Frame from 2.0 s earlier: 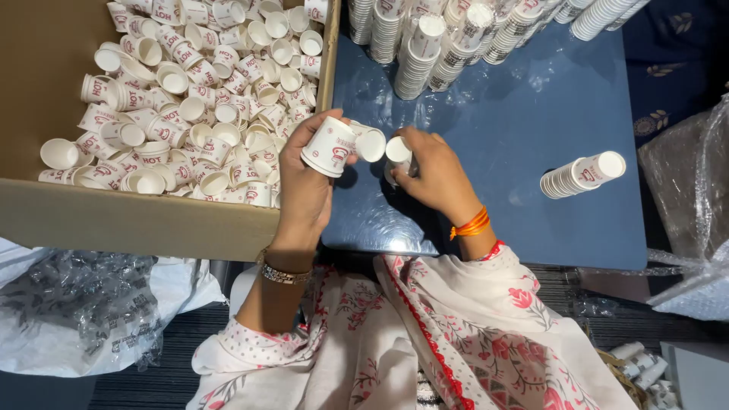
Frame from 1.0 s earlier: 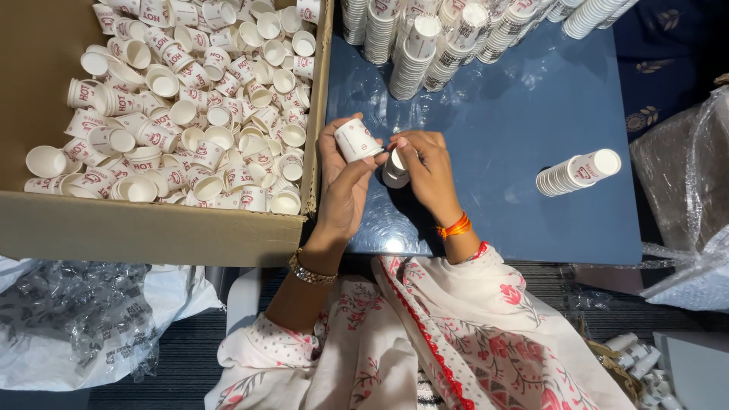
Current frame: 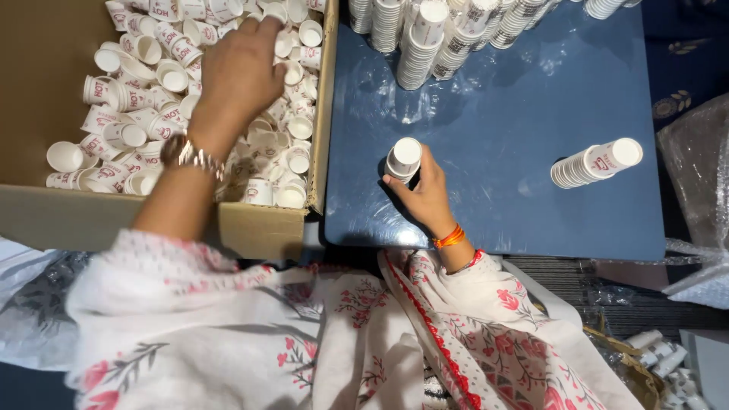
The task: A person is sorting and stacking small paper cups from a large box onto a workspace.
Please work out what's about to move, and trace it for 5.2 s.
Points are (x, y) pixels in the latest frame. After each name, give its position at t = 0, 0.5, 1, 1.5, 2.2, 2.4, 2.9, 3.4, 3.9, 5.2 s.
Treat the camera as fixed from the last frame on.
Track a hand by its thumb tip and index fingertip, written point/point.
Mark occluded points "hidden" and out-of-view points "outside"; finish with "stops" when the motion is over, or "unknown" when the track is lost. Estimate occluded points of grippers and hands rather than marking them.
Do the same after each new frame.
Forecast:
stack of upside-down paper cups: (402, 162) (535, 163) (568, 165) (575, 157) (564, 166) stops
stack of upside-down paper cups: hidden hidden hidden hidden hidden hidden (448, 166) (454, 181) hidden (490, 189)
small bunch of printed paper cups: hidden hidden hidden hidden (275, 95) (364, 87) (413, 156) (414, 183) (441, 195) (437, 208)
left hand: (282, 69)/(277, 31) (243, 164)/(245, 151) (245, 157)/(246, 147) (256, 151)/(263, 137) (263, 77)/(276, 64) (338, 81)/(358, 49) (418, 173)/(408, 163) (406, 161)/(423, 167) (435, 163)/(452, 174) (442, 203)/(454, 190)
right hand: (384, 175)/(402, 147) (491, 176)/(523, 164) (528, 176)/(554, 184) (545, 177)/(565, 186) (469, 193)/(482, 204) (433, 195)/(446, 152) (458, 169)/(445, 162) (449, 191)/(463, 178) (442, 194)/(453, 164) (444, 219)/(445, 216)

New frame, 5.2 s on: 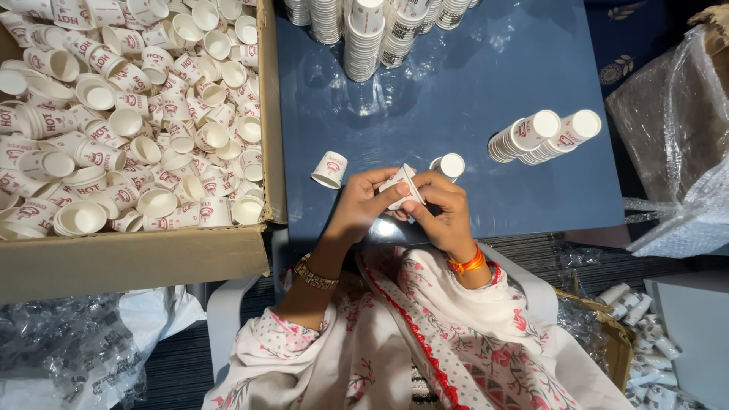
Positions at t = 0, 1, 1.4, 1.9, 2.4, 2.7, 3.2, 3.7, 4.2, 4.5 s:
stack of upside-down paper cups: (448, 167) (402, 174) (402, 171) (394, 162) (372, 160) (368, 154) (382, 156) (368, 159) stops
white paper cup with red print: (329, 170) (365, 154) (381, 147) hidden hidden hidden hidden hidden hidden hidden
left hand: (404, 186)/(415, 172) (329, 147)/(314, 105) (398, 148)/(384, 115) (378, 159)/(375, 106) (195, 59)/(191, 50) (215, 98)/(198, 91) (387, 149)/(375, 126) (339, 66)/(328, 37) (204, 39)/(195, 15) (216, 36)/outside
right hand: (407, 201)/(408, 199) (394, 185)/(398, 162) (390, 189)/(405, 153) (392, 180)/(395, 149) (366, 175)/(379, 149) (362, 167)/(375, 141) (373, 172)/(381, 144) (364, 171)/(369, 138) (368, 176)/(376, 144) (364, 175)/(373, 142)

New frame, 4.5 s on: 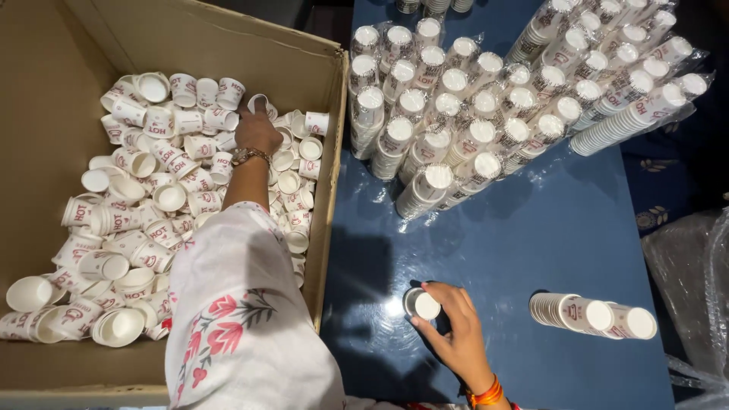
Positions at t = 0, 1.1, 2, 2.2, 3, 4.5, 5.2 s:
bunch of paper cups marked HOT: hidden (252, 171) (303, 152) (306, 154) (297, 121) (389, 230) (388, 312)
left hand: (276, 136)/(255, 97) (254, 178)/(249, 168) (299, 154)/(303, 148) (300, 157)/(304, 152) (294, 125)/(292, 117) (393, 227)/(413, 219) (391, 304)/(406, 300)
right hand: (411, 319)/(424, 287) (411, 318)/(424, 285) (410, 315)/(422, 284) (411, 314)/(423, 284) (432, 299)/(442, 269) (408, 302)/(415, 271) (411, 324)/(416, 293)

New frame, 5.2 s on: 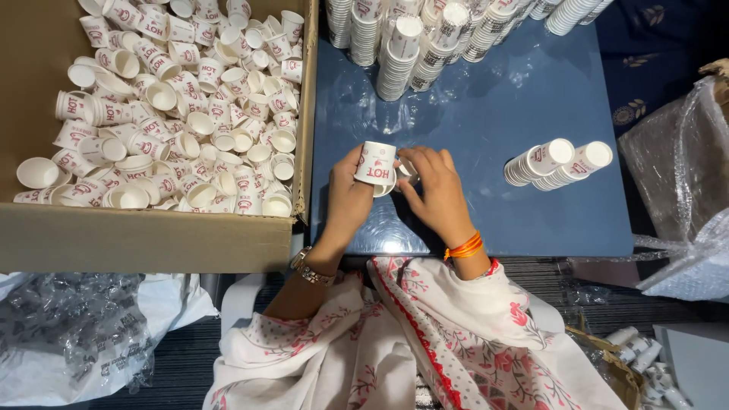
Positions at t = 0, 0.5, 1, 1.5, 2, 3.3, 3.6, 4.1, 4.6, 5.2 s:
stack of upside-down paper cups: (403, 171) (403, 168) (404, 164) (400, 167) (396, 170) hidden (403, 171) (400, 170) (398, 170) (387, 167)
bunch of paper cups marked HOT: (376, 169) (421, 178) (370, 171) hidden hidden hidden hidden hidden hidden hidden
small bunch of printed paper cups: hidden hidden hidden hidden hidden (428, 134) (368, 168) hidden hidden hidden
left hand: (379, 160)/(392, 156) (418, 176)/(414, 161) (405, 184)/(361, 149) (429, 175)/(416, 153) (279, 80)/(273, 68) (422, 165)/(440, 114) (378, 168)/(364, 119) (411, 164)/(410, 143) (421, 149)/(411, 88) (270, 183)/(286, 149)
right hand: (398, 183)/(401, 151) (419, 175)/(412, 149) (407, 167)/(413, 143) (403, 171)/(413, 148) (377, 187)/(393, 156) (437, 142)/(446, 99) (399, 166)/(416, 140) (391, 180)/(404, 153) (385, 179)/(405, 156) (375, 180)/(396, 156)

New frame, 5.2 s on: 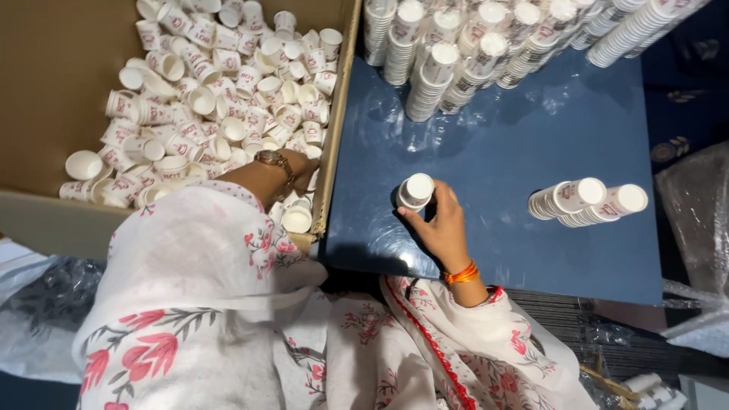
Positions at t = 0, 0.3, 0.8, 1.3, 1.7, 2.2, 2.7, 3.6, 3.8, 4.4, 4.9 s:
stack of upside-down paper cups: (415, 194) (408, 195) (411, 196) (429, 214) (462, 198) (450, 203) (477, 188) (433, 189) (425, 184) (440, 183) (512, 178)
small bunch of printed paper cups: hidden hidden hidden (418, 187) (387, 203) (405, 185) (441, 221) (416, 165) (411, 160) hidden hidden
left hand: (297, 194)/(315, 161) (311, 199)/(315, 163) (315, 165)/(327, 135) (452, 204)/(421, 164) (406, 207)/(379, 185) (405, 195)/(396, 174) (455, 238)/(432, 212) (407, 179)/(413, 163) (406, 178)/(408, 159) (474, 197)/(456, 171) (444, 217)/(435, 201)
right hand: (401, 206)/(424, 183) (399, 209)/(420, 184) (403, 214)/(424, 185) (431, 229)/(451, 180) (456, 213)/(483, 195) (439, 228)/(459, 201) (468, 214)/(499, 191) (426, 211)/(455, 188) (413, 213)/(450, 181) (426, 212)/(443, 191) (498, 203)/(538, 191)

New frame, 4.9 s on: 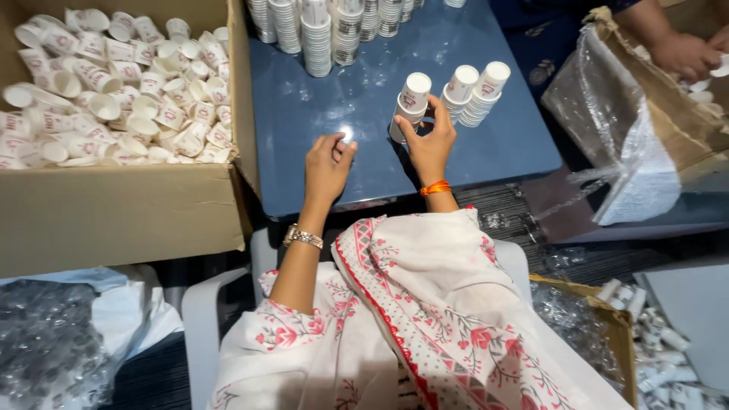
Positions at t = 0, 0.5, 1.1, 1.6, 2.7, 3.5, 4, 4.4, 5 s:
stack of upside-down paper cups: (409, 108) (434, 87) stops
small bunch of printed paper cups: hidden hidden hidden hidden hidden (159, 69) (293, 27) (358, 126) (351, 133)
left hand: (355, 143)/(344, 135) (356, 146)/(354, 139) (355, 151)/(355, 144) (294, 151)/(296, 139) (171, 94)/(152, 67) (172, 85)/(157, 79) (292, 49)/(292, 38) (359, 139)/(360, 126) (354, 134)/(345, 123)
right hand: (394, 117)/(421, 96) (425, 107)/(439, 115) (423, 113)/(432, 124) (304, 155)/(306, 146) (210, 174)/(215, 169) (228, 161)/(239, 153) (332, 98)/(345, 64) (357, 124)/(355, 112) (353, 133)/(355, 115)

